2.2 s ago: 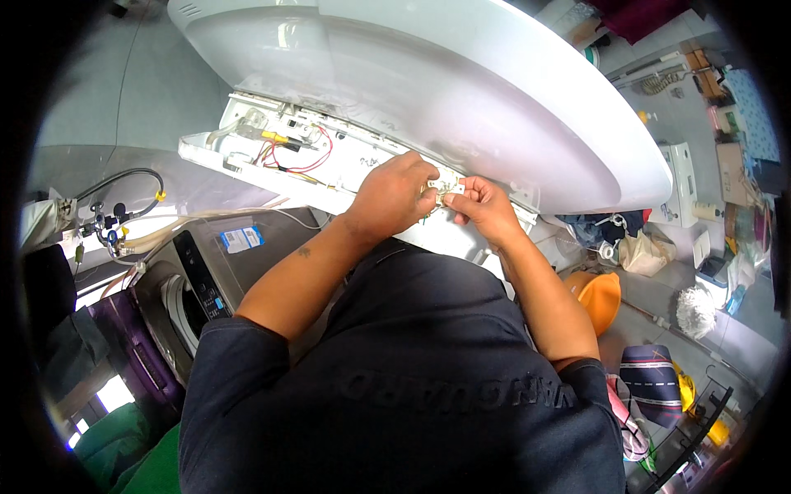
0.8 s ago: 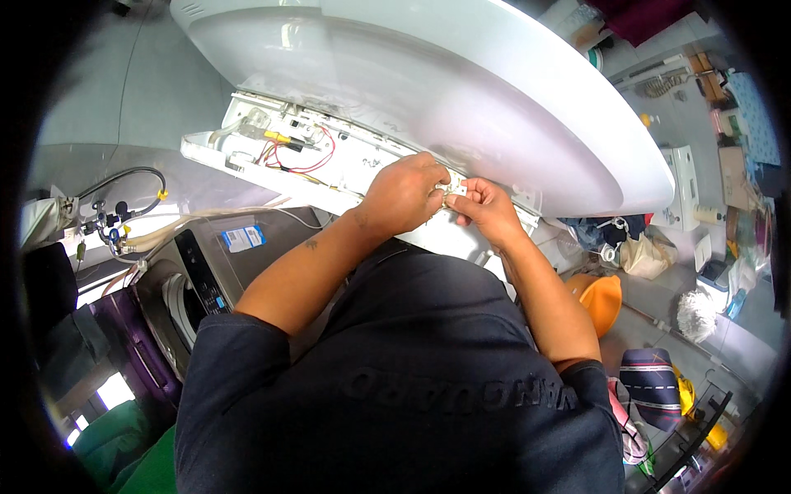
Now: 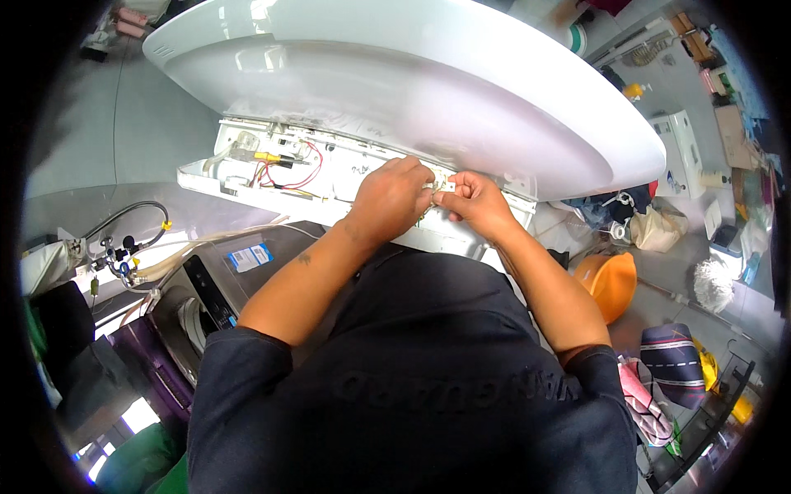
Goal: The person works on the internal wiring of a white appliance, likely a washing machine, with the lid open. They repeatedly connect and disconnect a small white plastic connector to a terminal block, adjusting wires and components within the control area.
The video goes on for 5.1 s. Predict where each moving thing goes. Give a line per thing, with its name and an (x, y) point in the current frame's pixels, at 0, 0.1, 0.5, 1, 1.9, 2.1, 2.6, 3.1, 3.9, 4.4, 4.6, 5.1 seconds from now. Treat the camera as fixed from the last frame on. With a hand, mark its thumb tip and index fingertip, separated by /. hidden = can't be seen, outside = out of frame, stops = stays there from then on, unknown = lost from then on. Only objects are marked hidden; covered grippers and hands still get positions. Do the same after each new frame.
white timer mechanism with wires: (442, 186) (443, 185) (441, 186) (438, 187) (428, 183) stops

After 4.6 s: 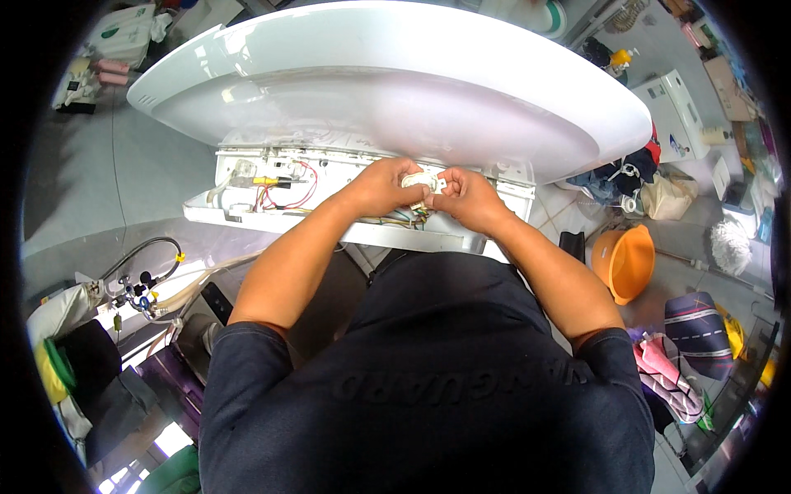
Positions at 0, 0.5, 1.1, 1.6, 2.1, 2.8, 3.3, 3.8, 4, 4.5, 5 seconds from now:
left hand: (425, 191)/(419, 185) (421, 189)/(423, 180) (422, 193)/(423, 187) (419, 192)/(422, 184) (418, 189)/(422, 183) (414, 194)/(419, 177) (405, 196)/(421, 173) (408, 194)/(424, 173) (410, 193)/(424, 173) (420, 186)/(424, 175) (425, 181)/(424, 176)
right hand: (426, 202)/(435, 188) (431, 187)/(433, 188) (440, 184)/(437, 193) (440, 184)/(436, 190) (440, 185)/(435, 189) (440, 186)/(435, 189) (444, 184)/(444, 189) (447, 184)/(446, 188) stops

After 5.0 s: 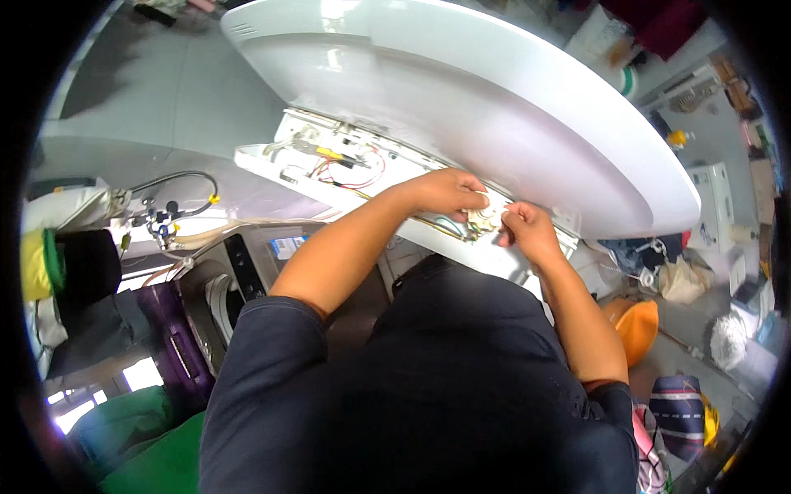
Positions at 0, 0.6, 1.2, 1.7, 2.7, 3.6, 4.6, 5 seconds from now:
clear plastic cover: (308, 137) (308, 137) (314, 138) (304, 119) (491, 205) (492, 203) (485, 205) (478, 199)
left hand: (486, 203)/(483, 198) (294, 129)/(287, 124) (319, 142)/(300, 128) (310, 129)/(293, 110) (486, 226)/(493, 181) (476, 222)/(484, 180) (476, 222)/(482, 174) (484, 222)/(488, 170)

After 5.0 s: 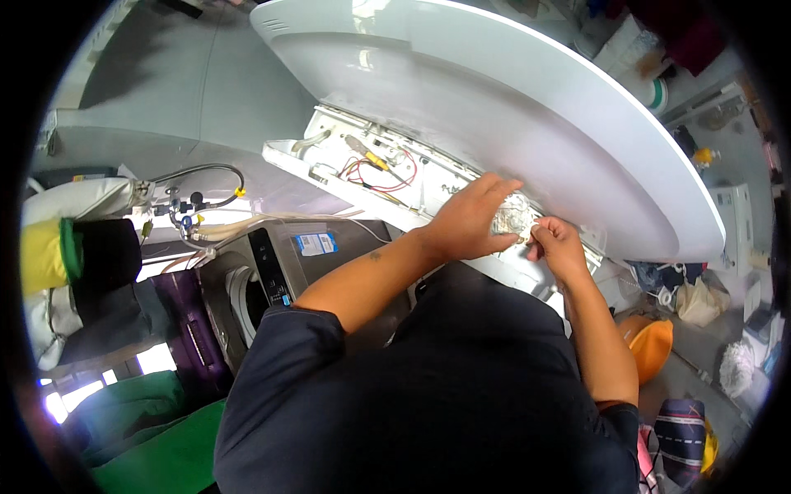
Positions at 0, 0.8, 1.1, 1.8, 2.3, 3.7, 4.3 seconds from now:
clear plastic cover: (509, 212) (499, 208) (501, 209) (487, 199) (481, 196) (462, 188) (460, 191)
left hand: (512, 234)/(519, 182) (502, 230)/(519, 187) (494, 235)/(515, 183) (483, 228)/(498, 184) (479, 219)/(483, 178) (471, 208)/(438, 178) (468, 210)/(437, 182)

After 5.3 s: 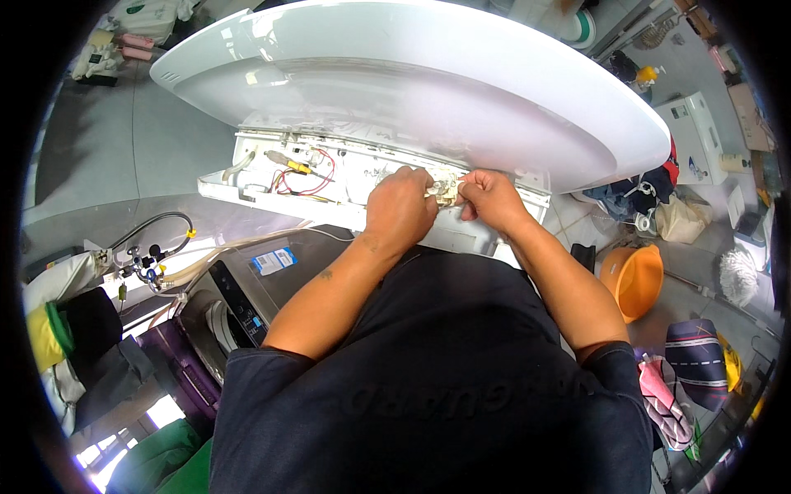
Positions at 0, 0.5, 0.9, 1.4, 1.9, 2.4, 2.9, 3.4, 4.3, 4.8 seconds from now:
left hand: (431, 196)/(425, 186) (430, 194)/(426, 185) (429, 194)/(427, 183) (430, 194)/(424, 183) (414, 155)/(416, 152) (406, 142)/(412, 159) (408, 134)/(402, 155) (423, 144)/(414, 161) (428, 200)/(422, 185) (427, 195)/(422, 185)

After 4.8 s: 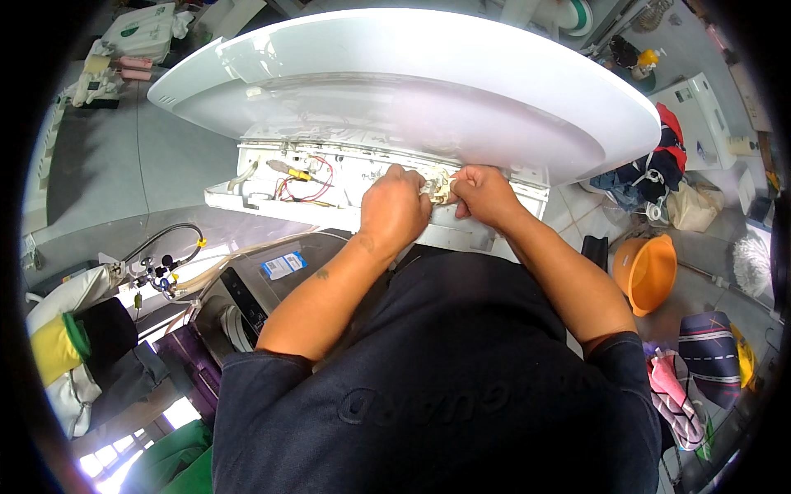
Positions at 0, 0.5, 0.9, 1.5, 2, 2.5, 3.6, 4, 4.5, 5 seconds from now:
left hand: (423, 195)/(418, 185) (424, 192)/(420, 184) (425, 192)/(420, 189) (423, 190)/(419, 188) (406, 174)/(407, 175) (411, 182)/(416, 176) (419, 182)/(419, 174) (422, 186)/(422, 177) (425, 193)/(423, 180) (427, 195)/(426, 181)

